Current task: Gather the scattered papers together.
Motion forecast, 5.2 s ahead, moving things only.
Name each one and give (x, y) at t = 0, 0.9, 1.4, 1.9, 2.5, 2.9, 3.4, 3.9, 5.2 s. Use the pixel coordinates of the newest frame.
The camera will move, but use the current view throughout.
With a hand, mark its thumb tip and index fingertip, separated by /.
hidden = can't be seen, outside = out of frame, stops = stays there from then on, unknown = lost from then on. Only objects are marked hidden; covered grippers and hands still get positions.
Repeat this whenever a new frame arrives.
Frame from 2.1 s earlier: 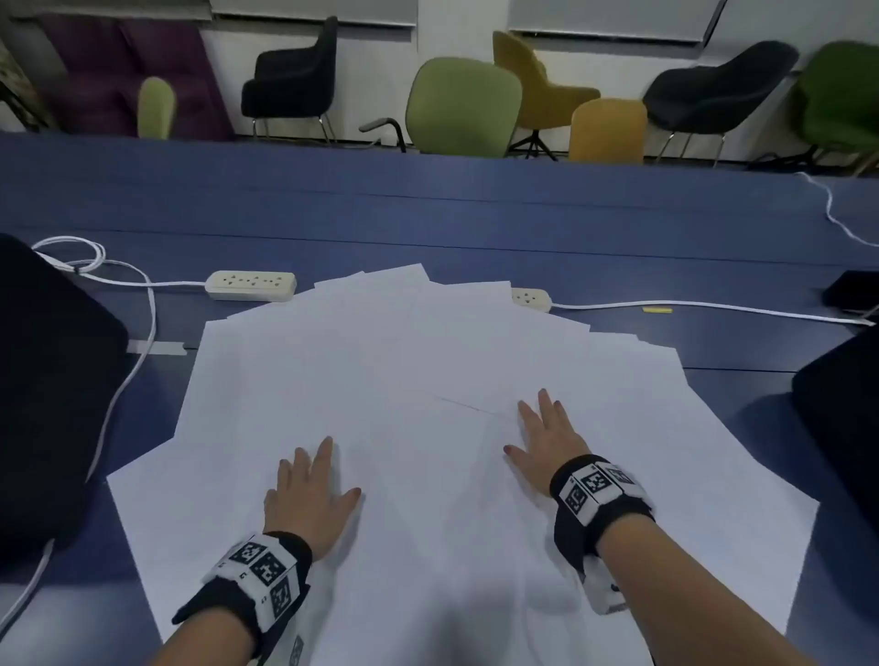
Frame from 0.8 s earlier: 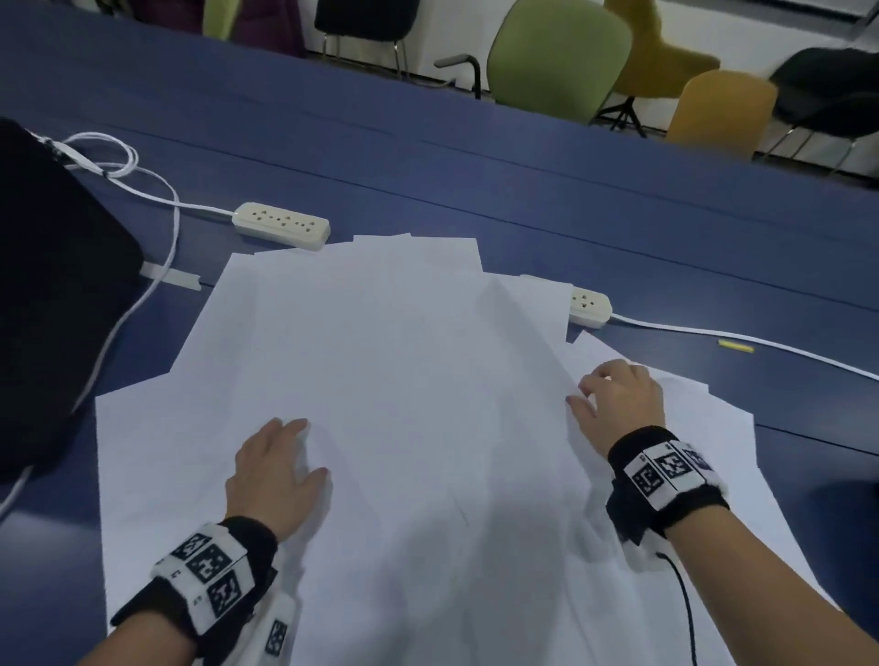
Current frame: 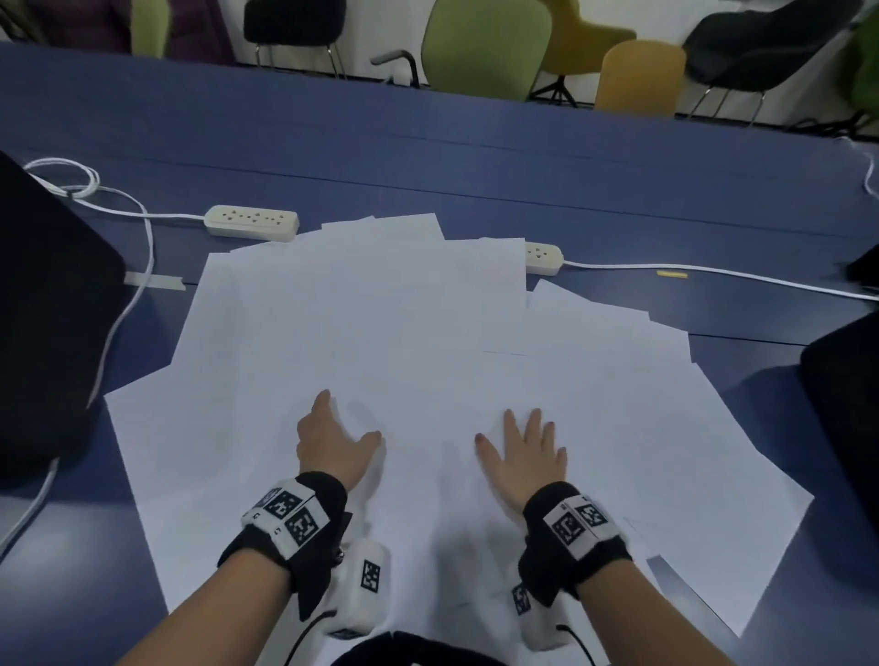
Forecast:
white paper sheets: (439, 419) (458, 435) (478, 433) (465, 433) (446, 443) (458, 438) (455, 451) (461, 445) (459, 457)
left hand: (376, 432)/(325, 391) (352, 459)/(338, 444) (366, 440)/(342, 423) (350, 437)/(334, 420) (347, 444)/(345, 423) (370, 452)/(379, 437) (320, 377)/(290, 356) (375, 386)/(373, 386) (348, 427)/(357, 439)
right hand: (479, 439)/(509, 410) (611, 436)/(687, 411) (628, 427)/(685, 430) (598, 421)/(615, 420) (531, 427)/(537, 428) (510, 470)/(522, 444) (537, 472)/(540, 446) (535, 466)/(538, 454) (522, 470)/(524, 456)

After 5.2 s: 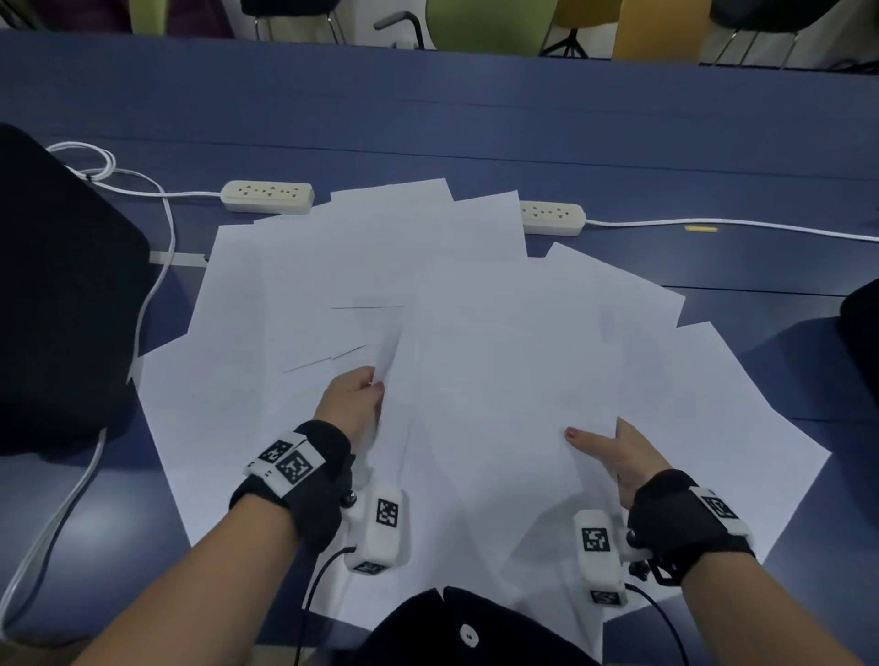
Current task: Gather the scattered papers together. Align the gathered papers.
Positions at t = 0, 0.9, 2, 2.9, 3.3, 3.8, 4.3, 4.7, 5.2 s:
white paper sheets: (488, 419) (490, 410) (484, 417) (480, 412) (482, 420) (499, 383) (501, 400) (511, 388) (503, 394)
left hand: (379, 392)/(388, 402) (380, 354)/(379, 292) (385, 368)/(371, 351) (382, 370)/(362, 357) (367, 329)/(336, 307) (380, 312)/(383, 309) (363, 381)/(361, 345) (343, 365)/(351, 350) (298, 287)/(323, 275)
right hand: (555, 424)/(555, 414) (565, 433)/(573, 423) (573, 441)/(575, 427) (568, 433)/(570, 419) (568, 431)/(572, 418) (568, 401)/(568, 404) (593, 409)/(602, 409) (591, 405)/(577, 404) (569, 390)/(595, 390)

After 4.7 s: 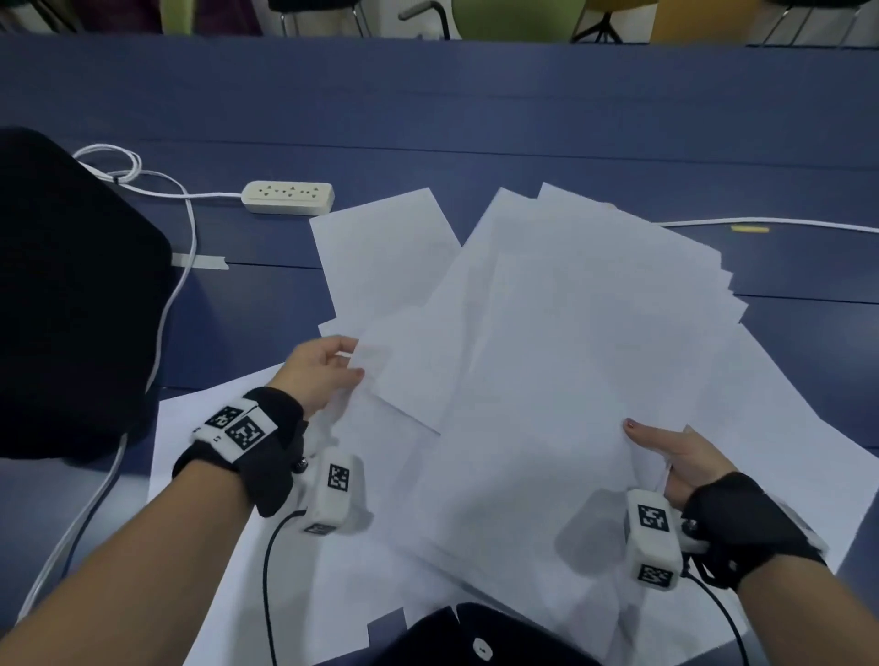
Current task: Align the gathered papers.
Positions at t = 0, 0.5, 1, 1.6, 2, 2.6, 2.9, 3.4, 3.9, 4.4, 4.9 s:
white paper sheets: (536, 405) (526, 412) (532, 413) (535, 425) (512, 436) (494, 424) (498, 422) (498, 378) (497, 401) (491, 418) (475, 433)
left hand: (358, 376)/(367, 360) (312, 297)/(338, 283) (495, 62)/(564, 113) (487, 288)/(510, 293) (447, 306)/(441, 256) (413, 413)/(374, 369) (343, 400)/(293, 363) (331, 351)/(342, 343) (346, 363)/(341, 334) (280, 443)/(176, 431) (306, 461)/(209, 452)
right hand: (623, 425)/(608, 424) (598, 407)/(626, 405) (602, 415)/(605, 403) (586, 408)/(586, 405) (576, 442)/(576, 422) (543, 436)/(558, 414) (568, 428)/(594, 417) (592, 401)/(615, 404) (582, 412)/(579, 407) (585, 421)/(582, 405) (568, 429)/(584, 425)

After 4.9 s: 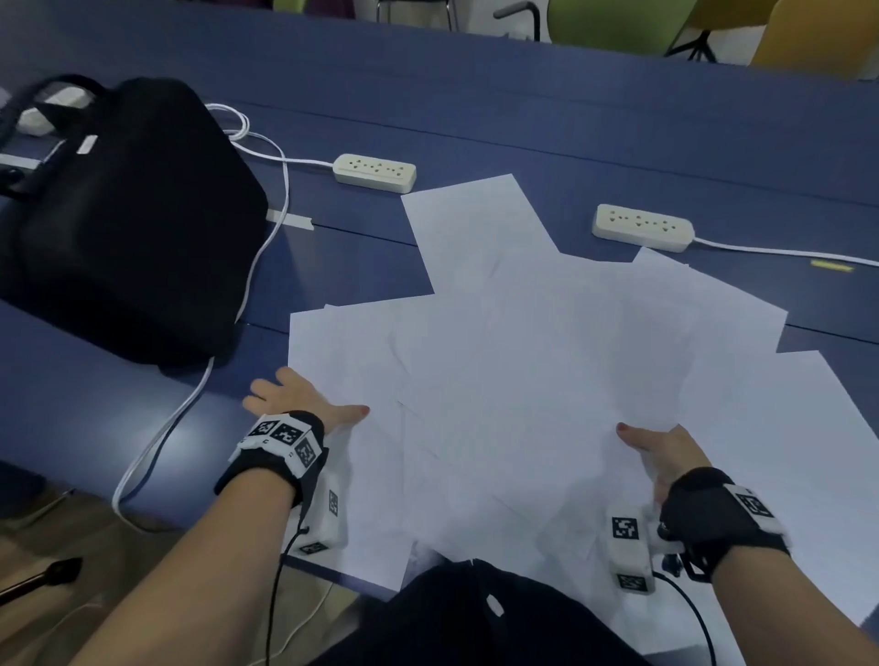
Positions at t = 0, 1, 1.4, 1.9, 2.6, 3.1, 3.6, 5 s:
white paper sheets: (522, 412) (540, 399) (538, 415) (539, 398) (575, 348) (539, 380) (539, 372) (474, 396)
left hand: (363, 409)/(281, 385) (460, 186)/(473, 155) (443, 360)/(446, 349) (431, 338)/(382, 313) (454, 359)/(454, 325) (453, 412)/(459, 380) (470, 426)/(473, 390) (399, 404)/(379, 403)
right hand: (614, 424)/(627, 425) (608, 430)/(613, 425) (618, 406)/(613, 421) (592, 436)/(599, 420) (635, 387)/(631, 394) (594, 429)/(595, 422) (599, 419)/(600, 407) (583, 433)/(637, 377)

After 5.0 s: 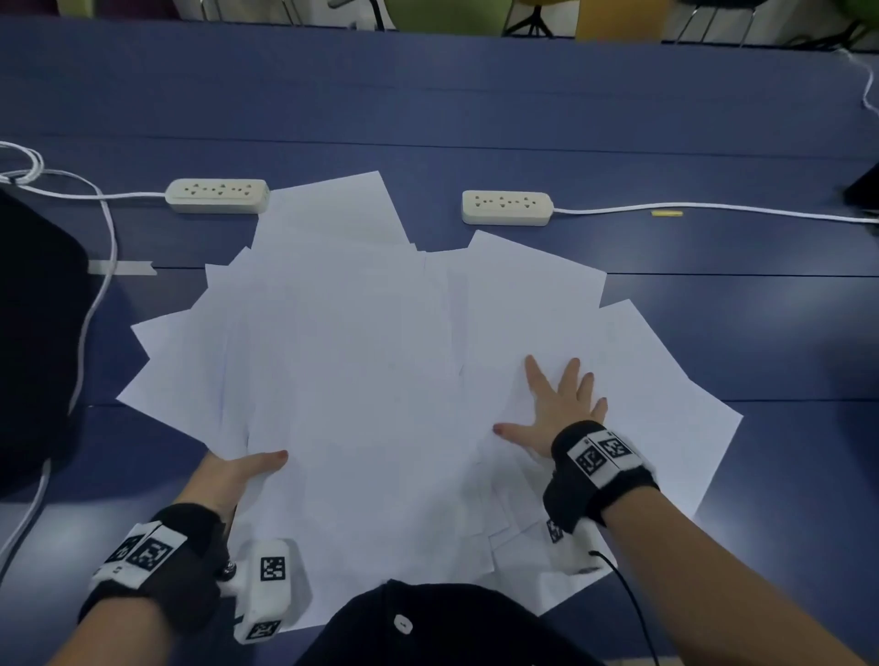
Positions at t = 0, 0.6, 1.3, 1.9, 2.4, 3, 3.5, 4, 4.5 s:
white paper sheets: (378, 419) (393, 410) (392, 415) (392, 421) (389, 421) (393, 423) (391, 423) (412, 404) (433, 390)
left hand: (296, 453)/(277, 455) (296, 447)/(290, 434) (298, 447)/(291, 437) (299, 447)/(288, 443) (289, 453)/(279, 456) (287, 460)/(281, 461) (296, 458)/(283, 445) (298, 457)/(282, 455) (279, 457)/(257, 456)
right hand: (492, 425)/(530, 356) (541, 307)/(570, 281) (523, 358)/(559, 328) (541, 397)/(583, 380) (581, 400)/(588, 397) (545, 396)/(544, 409) (511, 414)/(515, 401) (595, 359)/(593, 351) (659, 284)/(668, 280)

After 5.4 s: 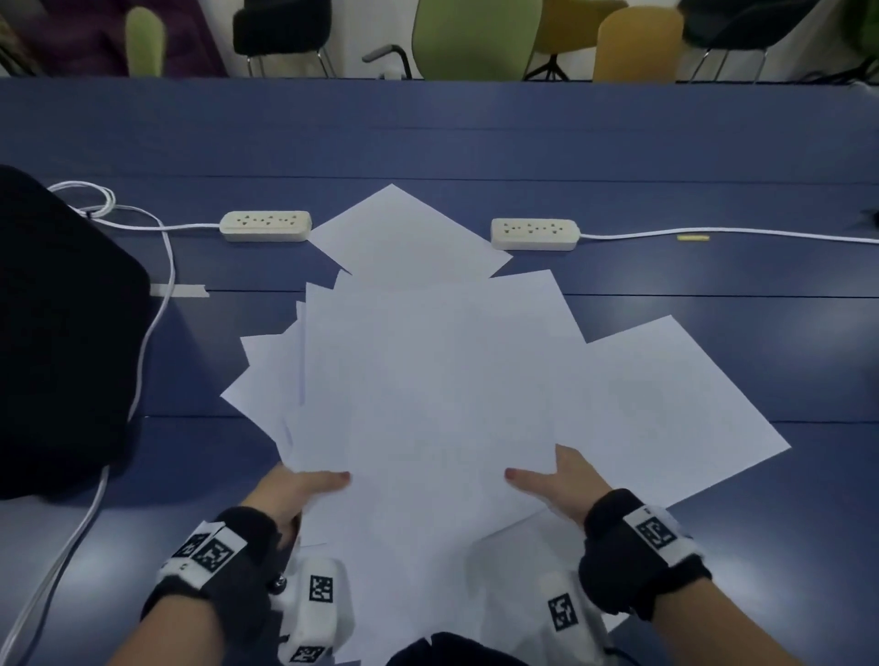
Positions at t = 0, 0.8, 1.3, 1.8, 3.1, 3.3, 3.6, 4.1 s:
white paper sheets: (426, 453) (415, 442) (411, 443) (407, 438) (385, 430) (387, 434) (383, 436) (399, 431)
left hand: (363, 472)/(343, 468) (335, 477)/(333, 456) (337, 475)/(337, 456) (337, 479)/(338, 461) (303, 474)/(310, 485) (304, 476)/(310, 475) (312, 479)/(312, 487) (326, 490)/(320, 491)
right hand: (503, 469)/(508, 456) (571, 429)/(568, 400) (562, 434)/(589, 394) (542, 430)/(576, 416) (525, 455)/(514, 443) (503, 449)/(497, 436) (493, 437)/(484, 427) (538, 447)/(538, 440)

